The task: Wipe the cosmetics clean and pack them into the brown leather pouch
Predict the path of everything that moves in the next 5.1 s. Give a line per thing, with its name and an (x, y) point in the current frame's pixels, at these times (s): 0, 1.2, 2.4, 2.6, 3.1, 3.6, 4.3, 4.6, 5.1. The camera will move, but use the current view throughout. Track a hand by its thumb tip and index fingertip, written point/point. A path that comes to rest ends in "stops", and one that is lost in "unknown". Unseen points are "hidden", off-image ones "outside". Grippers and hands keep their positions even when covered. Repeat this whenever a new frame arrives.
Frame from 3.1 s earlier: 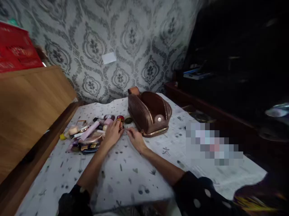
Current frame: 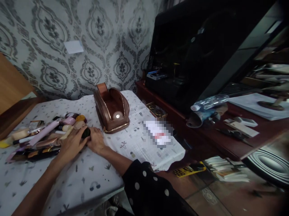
small jar with dark green lid: (86, 133) (92, 134) (92, 118) stops
red jar with rose-gold lid: (79, 125) (79, 125) (82, 126) (82, 126) (82, 126) (84, 126) (83, 122) (82, 125) (76, 140)
blue wiping cloth: hidden hidden hidden (48, 130) (48, 130) (48, 130) (17, 139) (10, 189) (45, 169)
beige cosmetic tube: hidden (64, 133) (54, 116) (36, 110) hidden hidden (33, 117) stops
left hand: (87, 136)/(88, 126) (81, 139)/(84, 132) (52, 121)/(53, 112) (43, 115)/(37, 109) (40, 111)/(36, 111) (55, 113)/(58, 110) outside/(5, 133) (13, 165)/(19, 160) (34, 150)/(38, 142)
right hand: (89, 138)/(87, 129) (87, 139)/(86, 132) (81, 124)/(84, 121) (81, 124)/(84, 121) (82, 124)/(84, 121) (79, 132)/(83, 122) (77, 129)/(83, 120) (75, 131)/(83, 121) (66, 150)/(76, 136)

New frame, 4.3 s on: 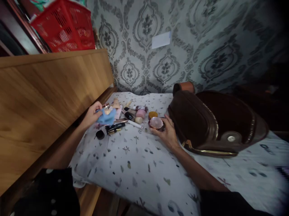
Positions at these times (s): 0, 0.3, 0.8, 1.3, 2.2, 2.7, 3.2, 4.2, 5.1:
red jar with rose-gold lid: (157, 124) (156, 127) (154, 144) (158, 147) (151, 148) (157, 147) (151, 146) (157, 149) (159, 149)
blue wiping cloth: (107, 117) (97, 149) (119, 151) (153, 153) (138, 138) (149, 147) (142, 143) (146, 144) (148, 146)
left hand: (101, 113)/(105, 111) (103, 135)/(105, 133) (114, 131)/(116, 125) (153, 142)/(156, 139) (144, 129)/(144, 129) (156, 147)/(158, 139) (146, 136)/(146, 137) (153, 143)/(153, 135) (155, 147)/(155, 137)
right hand: (150, 128)/(156, 120) (149, 130)/(157, 122) (146, 148)/(152, 137) (148, 148)/(149, 137) (145, 154)/(146, 137) (150, 150)/(150, 132) (145, 153)/(145, 137) (157, 141)/(151, 144) (160, 140)/(154, 144)

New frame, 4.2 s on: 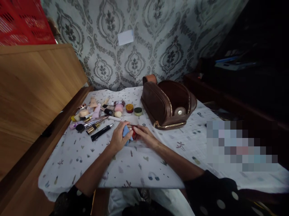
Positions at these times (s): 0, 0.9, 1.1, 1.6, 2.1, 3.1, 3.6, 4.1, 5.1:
red jar with rose-gold lid: (133, 133) (135, 134) (136, 135) (137, 130) (142, 129) (141, 130) (147, 130) (146, 129) (144, 126)
blue wiping cloth: (126, 133) (128, 134) (127, 135) (132, 132) (135, 129) (130, 129) (143, 130) (146, 125) (138, 138)
left hand: (131, 130)/(131, 124) (133, 132)/(132, 125) (133, 134)/(133, 127) (135, 118)/(138, 123) (135, 126)/(133, 115) (137, 127)/(135, 123) (145, 137)/(147, 123) (144, 131)/(148, 122) (139, 134)/(134, 127)
right hand: (133, 127)/(130, 132) (135, 126)/(132, 131) (135, 125)/(130, 135) (138, 125)/(135, 126) (141, 128)/(137, 125) (147, 125)/(139, 127) (147, 123)/(143, 126) unknown

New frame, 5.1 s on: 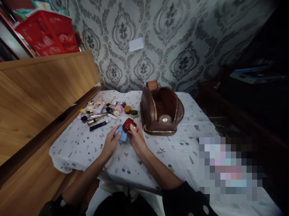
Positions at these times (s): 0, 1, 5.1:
blue wiping cloth: (121, 134) (124, 120) (133, 106)
left hand: (121, 130)/(122, 125) (128, 123)/(130, 118) (126, 101)/(135, 93)
right hand: (130, 124)/(131, 121) (127, 128)/(131, 121) (143, 100)/(146, 100)

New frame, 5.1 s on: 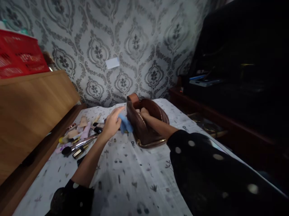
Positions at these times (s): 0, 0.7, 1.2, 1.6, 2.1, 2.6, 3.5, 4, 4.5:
blue wiping cloth: (125, 123) (106, 151) (110, 153) (110, 153) (110, 153) (110, 153) (106, 145) (114, 141) (105, 142)
pink round jar: hidden (108, 126) (108, 126) (108, 126) (108, 126) (107, 126) (113, 151) stops
left hand: (118, 119)/(125, 109) (112, 160)/(117, 162) (122, 167)/(124, 169) (123, 167)/(124, 169) (122, 167)/(124, 169) (120, 165)/(125, 168) (106, 144)/(108, 140) (117, 142)/(116, 140) (108, 139)/(109, 141)
right hand: (133, 114)/(136, 113) (127, 137)/(124, 134) (121, 130)/(119, 125) (116, 129)/(119, 123) (113, 128)/(119, 123) (105, 127)/(104, 124) (118, 143)/(116, 141) (115, 142)/(116, 138) (111, 157)/(113, 143)

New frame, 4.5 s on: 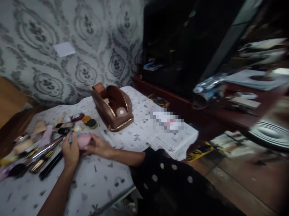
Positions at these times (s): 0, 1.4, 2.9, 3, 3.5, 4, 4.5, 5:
blue wiping cloth: (72, 137) (79, 140) (75, 142) (78, 141) (81, 140) (82, 150) (79, 143) (77, 143)
pink round jar: (84, 142) (92, 134) (90, 135) (90, 136) (90, 137) (84, 137) (86, 133) (90, 136)
left hand: (76, 133)/(78, 135) (80, 134)/(81, 134) (75, 135)/(79, 132) (78, 136)/(84, 133) (81, 137)/(87, 133) (73, 132)/(83, 135) (80, 134)/(81, 131) (77, 133)/(82, 132)
right hand: (81, 149)/(84, 136) (84, 143)/(92, 129) (86, 142)/(88, 130) (87, 142)/(88, 130) (84, 146)/(89, 132) (82, 146)/(86, 131) (85, 138)/(91, 130) (84, 145)/(87, 132)

